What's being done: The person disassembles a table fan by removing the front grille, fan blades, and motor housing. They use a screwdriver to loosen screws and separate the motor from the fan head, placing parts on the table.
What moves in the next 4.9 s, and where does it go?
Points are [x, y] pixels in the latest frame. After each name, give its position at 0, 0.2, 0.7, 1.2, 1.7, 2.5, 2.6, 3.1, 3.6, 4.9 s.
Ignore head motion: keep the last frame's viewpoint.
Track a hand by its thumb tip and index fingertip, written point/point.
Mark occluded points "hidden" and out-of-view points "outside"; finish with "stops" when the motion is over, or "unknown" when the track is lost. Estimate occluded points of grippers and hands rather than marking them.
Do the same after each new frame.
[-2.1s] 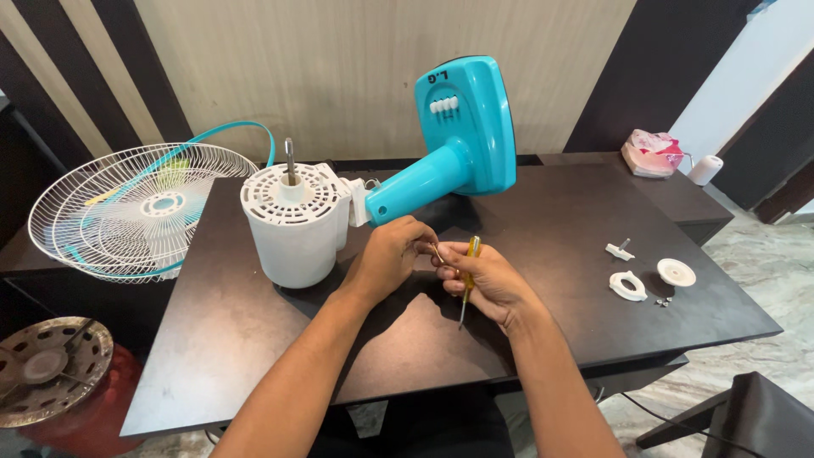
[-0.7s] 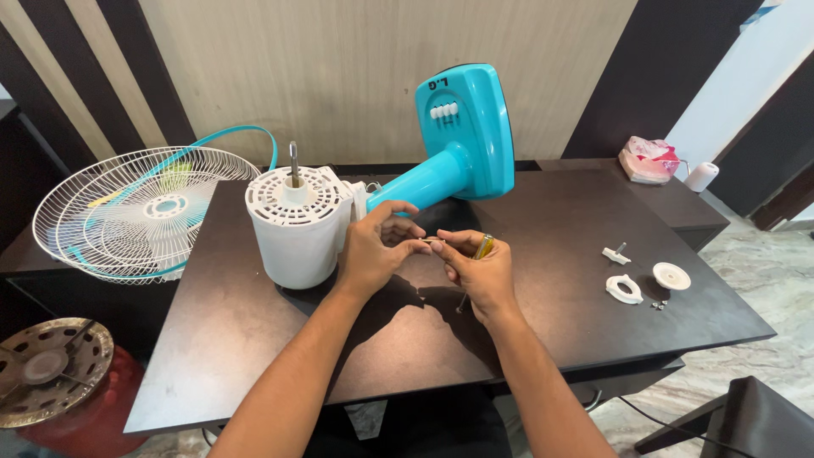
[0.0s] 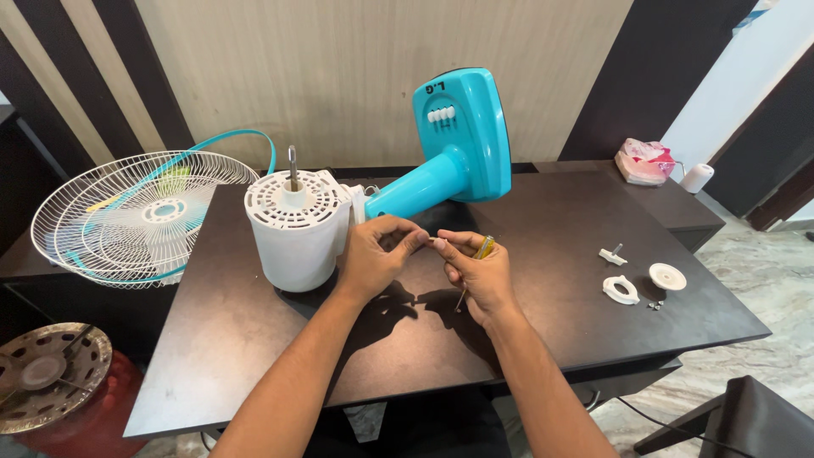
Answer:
yellow-handled screwdriver: [478, 261] [479, 260] [480, 260] [479, 260] [479, 259] [479, 260] [478, 260] [516, 231] [663, 231] [634, 210]
metal pivot bolt: [430, 239] [429, 237] [429, 239] [430, 239] [433, 241] [434, 241] [434, 242] [497, 214] [643, 231] hidden
left hand: [423, 235]/[421, 233] [429, 248]/[424, 225] [424, 239]/[424, 231] [428, 246]/[426, 230] [427, 242]/[424, 239] [428, 244]/[428, 228] [427, 242]/[428, 228] [428, 237]/[426, 226] [433, 248]/[429, 248] [433, 250]/[428, 249]
right hand: [440, 241]/[440, 234] [440, 241]/[441, 234] [441, 241]/[440, 233] [440, 242]/[441, 235] [441, 241]/[441, 238] [442, 242]/[436, 244] [438, 245]/[434, 246] [495, 225]/[493, 220] [633, 234]/[645, 224] [607, 186]/[589, 202]

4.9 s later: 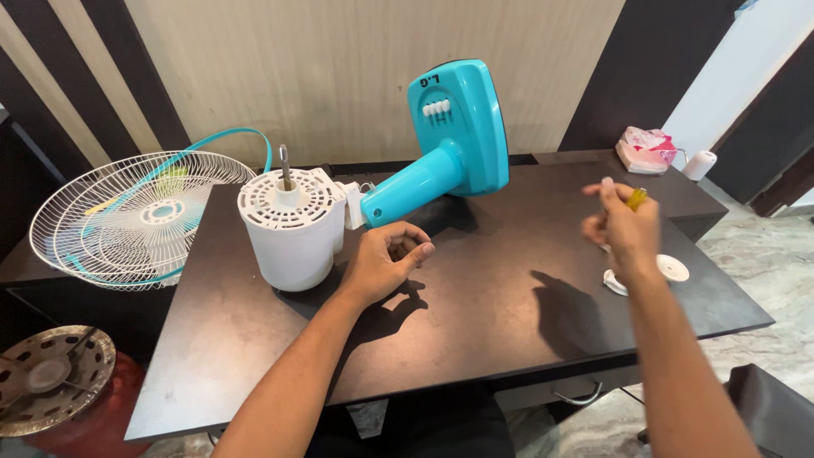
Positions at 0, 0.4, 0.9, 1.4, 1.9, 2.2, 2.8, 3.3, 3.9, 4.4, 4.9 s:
turquoise fan base with neck: [450, 149] [450, 149] [450, 149] [446, 145] [447, 156] [437, 166] [429, 169] [419, 161] [435, 169] [458, 241] [451, 242]
white fan motor housing: [293, 230] [293, 230] [293, 230] [290, 231] [270, 251] [270, 258] [283, 245] [262, 244] [268, 219] [302, 188] [315, 186]
yellow-handled screwdriver: [633, 201] [468, 199] [408, 203] [390, 181] [390, 196] [382, 214] [381, 221] [445, 196] [508, 133] [522, 229] hidden
left hand: [430, 247]/[425, 247] [426, 237]/[414, 235] [322, 260]/[207, 197] [324, 254]/[260, 199] [279, 253]/[266, 237] [282, 250]/[265, 247] [305, 274]/[241, 226] [292, 286]/[207, 239] [261, 254]/[220, 194] [270, 192]/[267, 162] [277, 183]/[256, 168]
right hand: [606, 178]/[588, 194] [480, 164]/[448, 172] [390, 241]/[389, 184] [397, 207]/[378, 186] [414, 227]/[384, 210] [411, 241]/[376, 229] [411, 244]/[375, 236] [430, 198]/[429, 167] [470, 180]/[491, 142] [461, 259]/[496, 198] [603, 310]/[625, 292]

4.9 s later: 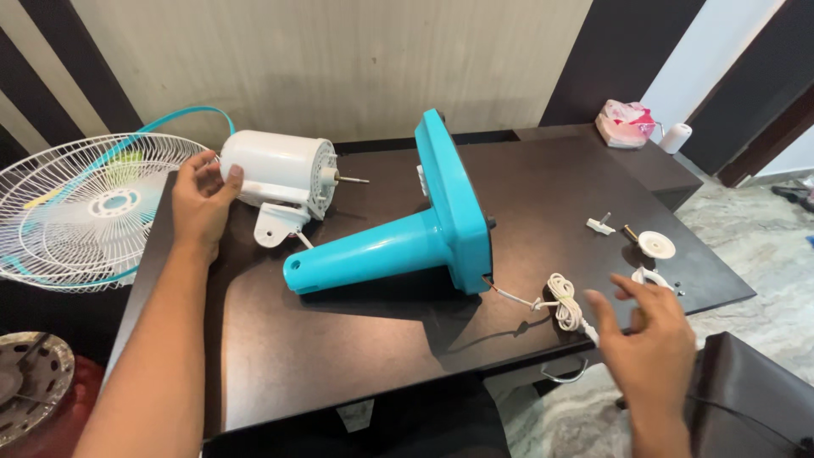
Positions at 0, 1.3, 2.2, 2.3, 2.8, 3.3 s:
turquoise fan base with neck: [432, 229] [421, 227] [362, 252] [351, 249] [319, 243] [302, 240]
white fan motor housing: [280, 173] [292, 166] [300, 157] stops
left hand: [240, 168]/[215, 152] [327, 201]/[229, 145] [264, 284]/[275, 243] [248, 273]/[263, 236] [193, 236]/[223, 212] [207, 225]/[228, 204]
right hand: [590, 296]/[612, 277] [441, 147]/[413, 166] [431, 162]/[419, 185] [413, 167]/[404, 185] [371, 189]/[362, 186] [364, 176]/[359, 177]

